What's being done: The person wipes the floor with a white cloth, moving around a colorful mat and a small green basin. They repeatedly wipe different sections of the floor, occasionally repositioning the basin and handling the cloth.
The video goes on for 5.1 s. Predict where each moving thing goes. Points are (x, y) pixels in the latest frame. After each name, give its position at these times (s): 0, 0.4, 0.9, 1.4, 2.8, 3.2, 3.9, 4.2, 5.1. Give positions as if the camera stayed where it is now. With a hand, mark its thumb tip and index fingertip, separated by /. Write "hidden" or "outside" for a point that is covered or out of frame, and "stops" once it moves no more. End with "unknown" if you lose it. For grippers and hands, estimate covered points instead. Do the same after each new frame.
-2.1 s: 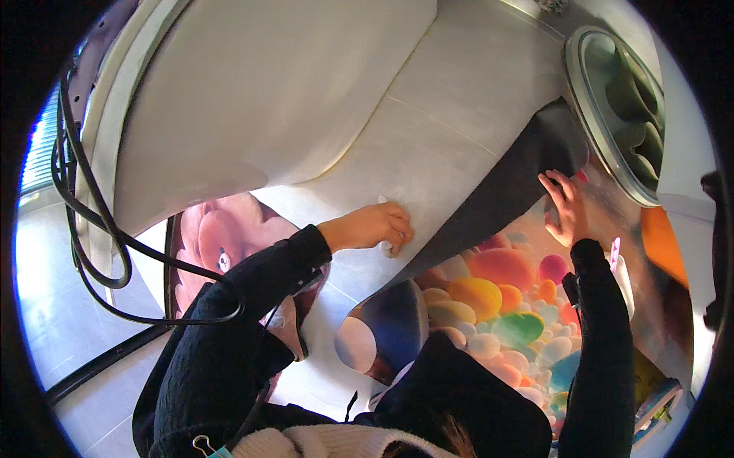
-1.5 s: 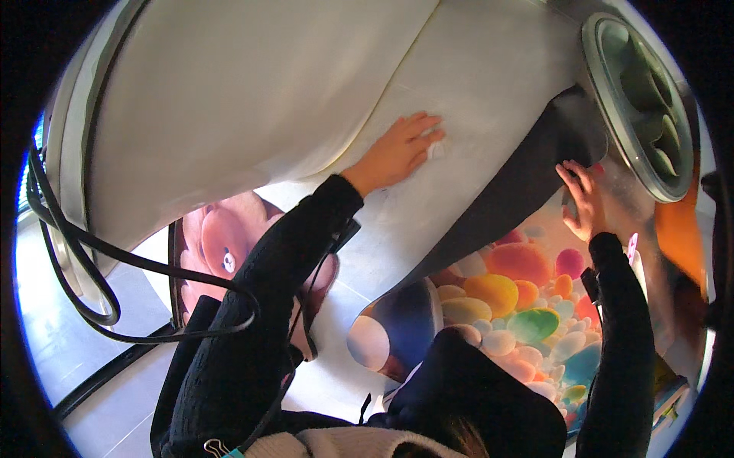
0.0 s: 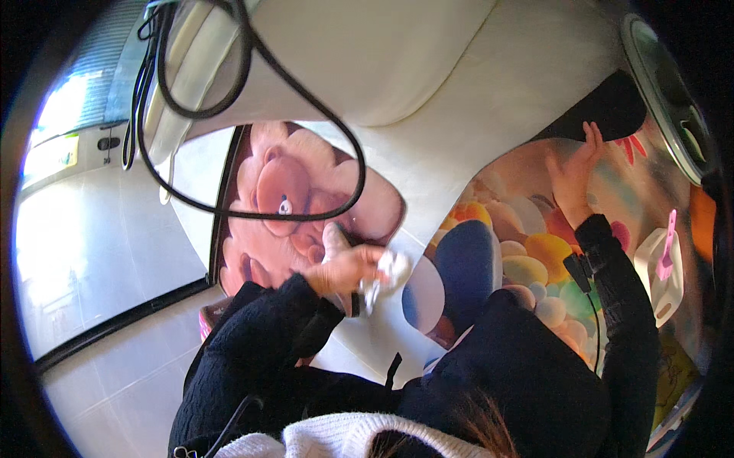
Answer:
white cloth: (388, 275) (429, 224) (535, 236) (608, 281) (574, 274) (581, 280) (606, 288) (558, 257) (502, 35)
colorful pebble and starfish mat: (533, 235) (547, 225) (569, 247) stops
left hand: (390, 281)/(404, 271) (421, 207)/(446, 195) (522, 216)/(539, 210) (583, 267)/(585, 253) (549, 266)/(558, 239) (558, 270)/(565, 239) (580, 273)/(594, 245) (539, 239)/(553, 234) (486, 35)/(487, 27)
right hand: (553, 150)/(585, 121) (514, 141)/(499, 110) (522, 260)/(523, 222) (606, 281)/(607, 277) unknown

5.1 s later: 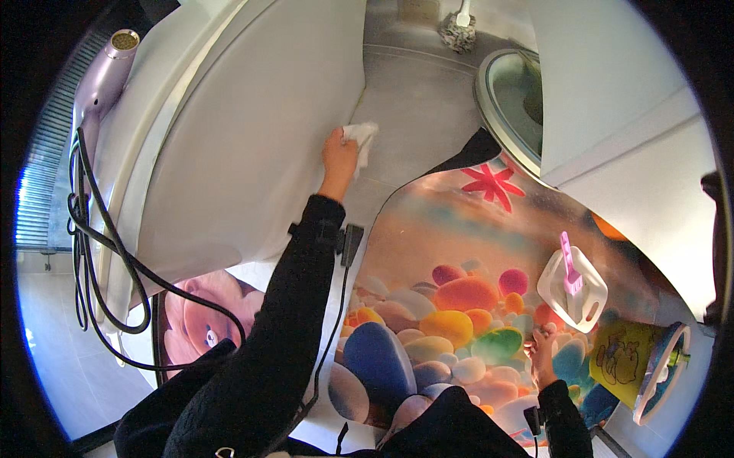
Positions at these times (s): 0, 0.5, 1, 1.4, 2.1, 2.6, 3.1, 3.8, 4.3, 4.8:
white cloth: (361, 140) (406, 146) (320, 297) (317, 275) stops
white plastic basket with pink brush: (572, 287) (572, 288) (574, 284) (575, 283) (540, 271) (448, 229) (428, 83) (441, 67) (447, 70) (447, 70)
left hand: (350, 142)/(351, 131) (389, 145)/(406, 140) (319, 294)/(325, 296) (431, 216)/(444, 189) (445, 287)/(447, 248) (414, 252)/(396, 235) (402, 86)/(395, 89) (427, 71)/(405, 81) (330, 279)/(337, 257) (329, 299)/(336, 282)
right hand: (536, 332)/(542, 326) (537, 339)/(540, 330) (574, 319)/(565, 310) (582, 317)/(573, 313) (549, 309)/(536, 302) (496, 285)/(498, 275) (529, 280)/(533, 281) (528, 286)/(534, 288) (570, 229)/(564, 217) (563, 167)/(559, 169)

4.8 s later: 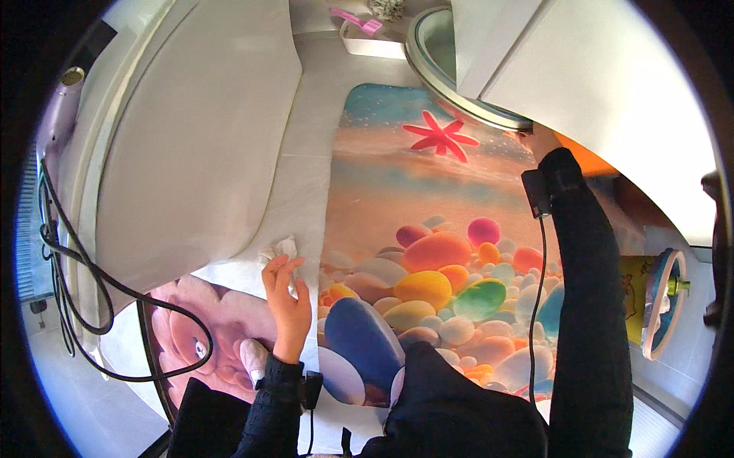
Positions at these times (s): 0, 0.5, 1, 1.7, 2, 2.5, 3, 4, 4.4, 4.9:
white cloth: (282, 252) (265, 266) (277, 246) (465, 204) (513, 203) (423, 183) (417, 145) (513, 105) (504, 64) hidden
stacked green basins with two ladles: (438, 57) (513, 190) (558, 332) (558, 343) (557, 335) stops
left hand: (296, 283)/(299, 264) (302, 270)/(301, 246) (287, 273)/(279, 249) (443, 210)/(462, 183) (496, 203)/(517, 191) (446, 149)/(439, 176) (410, 134)/(424, 132) (508, 132)/(507, 115) (500, 72)/(511, 68) (500, 78)/(509, 70)
right hand: (516, 111)/(512, 114) (561, 253)/(561, 249) (574, 390)/(572, 378) (612, 352)/(627, 336) (552, 288)/(552, 257) (590, 281)/(577, 272) (531, 288)/(520, 266) (456, 270)/(481, 259) (455, 272)/(478, 261) (452, 285)/(474, 271)

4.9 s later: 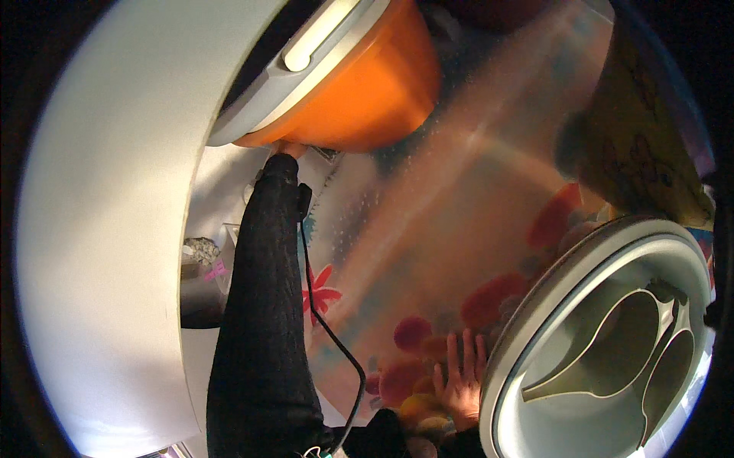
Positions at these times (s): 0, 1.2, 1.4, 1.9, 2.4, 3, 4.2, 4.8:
white cloth: hidden (248, 201) (260, 172) (293, 178) (301, 189) (602, 93) (245, 191) (277, 147)
left hand: (310, 131)/(306, 114) (258, 208)/(255, 207) (264, 173)/(265, 179) (286, 188)/(288, 168) (299, 199)/(289, 190) (601, 232)/(592, 192) (245, 193)/(242, 191) (268, 162)/(273, 149)
right hand: (440, 367)/(452, 337) (435, 364)/(450, 335) (432, 367)/(449, 336) (430, 365)/(447, 336) (430, 361)/(447, 331) (420, 343)/(439, 315) (414, 348)/(430, 317) (414, 352)/(430, 320)

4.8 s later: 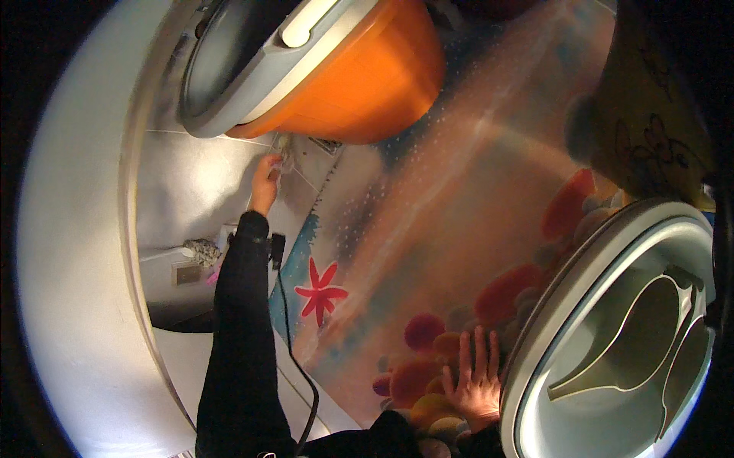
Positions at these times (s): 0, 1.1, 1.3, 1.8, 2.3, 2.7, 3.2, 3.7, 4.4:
white cloth: (281, 158) (300, 157) (300, 154) (313, 200) (294, 175) (281, 158) (299, 213) (271, 267) (255, 248)
left hand: (272, 174)/(277, 160) (292, 165)/(303, 145) (293, 158)/(297, 139) (303, 198)/(305, 200) (275, 206)/(281, 198) (282, 164)/(279, 157) (299, 216)/(298, 207) (276, 273)/(277, 265) (258, 253)/(252, 241)

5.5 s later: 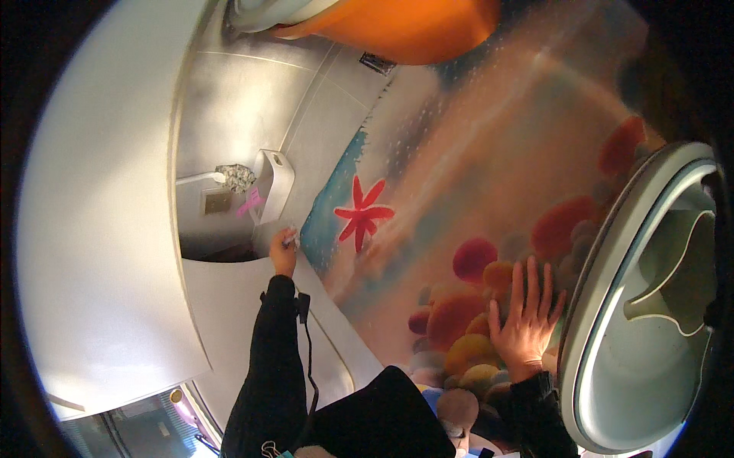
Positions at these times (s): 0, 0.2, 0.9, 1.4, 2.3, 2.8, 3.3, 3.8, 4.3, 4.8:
white cloth: (291, 239) (296, 270) (331, 285) (329, 267) (333, 303) (404, 342) (420, 348) (510, 327) (482, 319) (437, 301)
colorful pebble and starfish mat: (516, 183) (516, 183) (516, 183) (516, 183) (534, 212) (550, 215) (561, 187) (574, 170) (567, 195) (567, 195)
left hand: (293, 241)/(292, 232) (292, 266)/(292, 257) (330, 269)/(331, 264) (320, 250)/(323, 252) (349, 293)/(350, 270) (426, 344)/(436, 321) (438, 353)/(448, 332) (533, 323)/(540, 302) (491, 298)/(512, 283) (414, 262)/(441, 256)
right hand: (496, 302)/(519, 263) (497, 299)/(520, 261) (513, 285)/(528, 253) (518, 287)/(531, 254) (428, 299)/(444, 258) (452, 248)/(483, 207) (495, 214)/(494, 208) (602, 289)/(569, 271) unknown

